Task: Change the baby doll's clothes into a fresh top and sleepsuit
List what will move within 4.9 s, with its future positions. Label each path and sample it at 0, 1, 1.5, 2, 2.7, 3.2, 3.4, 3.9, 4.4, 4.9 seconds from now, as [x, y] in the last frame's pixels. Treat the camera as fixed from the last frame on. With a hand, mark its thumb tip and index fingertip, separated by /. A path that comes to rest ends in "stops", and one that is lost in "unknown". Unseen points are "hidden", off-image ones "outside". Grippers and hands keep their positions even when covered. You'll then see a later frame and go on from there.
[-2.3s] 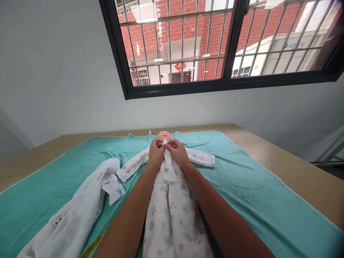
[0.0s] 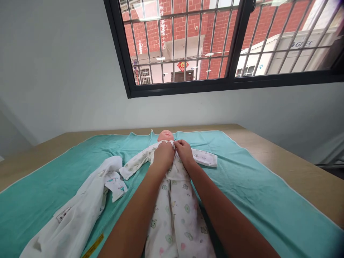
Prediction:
left hand: [173, 149]/[172, 151] [169, 141]/[169, 142] [168, 142]/[168, 141] [169, 142]/[167, 140] [166, 144]/[162, 140] [172, 144]/[166, 142] stops
right hand: [175, 142]/[175, 145] [171, 141]/[172, 148] [168, 143]/[171, 150] [168, 148]/[168, 148] [170, 147]/[172, 149] stops

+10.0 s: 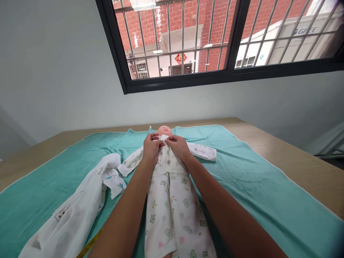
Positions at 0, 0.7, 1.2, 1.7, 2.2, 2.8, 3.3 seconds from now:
white printed baby top: [168, 158] [169, 158] [170, 159] [167, 158] [168, 160] [168, 162] [170, 165]
left hand: [163, 142]/[159, 135] [165, 141]/[169, 139] [162, 148]/[168, 145] [152, 179]/[154, 173] [144, 180]/[145, 180] [157, 185]/[151, 192] [157, 195]/[153, 204]
right hand: [167, 141]/[166, 142] [167, 136]/[169, 148] [163, 189]/[171, 197] [184, 178]/[184, 176] [193, 171]/[191, 174] [183, 182]/[185, 188] [187, 188]/[196, 196]

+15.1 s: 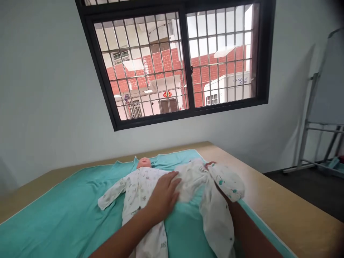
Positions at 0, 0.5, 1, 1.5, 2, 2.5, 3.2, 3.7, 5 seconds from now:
white sleepsuit with teal print: hidden [201, 200] [190, 192] [177, 184] stops
left hand: [174, 193]/[181, 180] [130, 177]/[133, 174] [127, 180]/[132, 175] [127, 179]/[132, 176] [132, 178]/[135, 175] [139, 168]/[143, 166] [142, 169]/[145, 169] [136, 176]/[141, 173] [139, 191]/[140, 189]

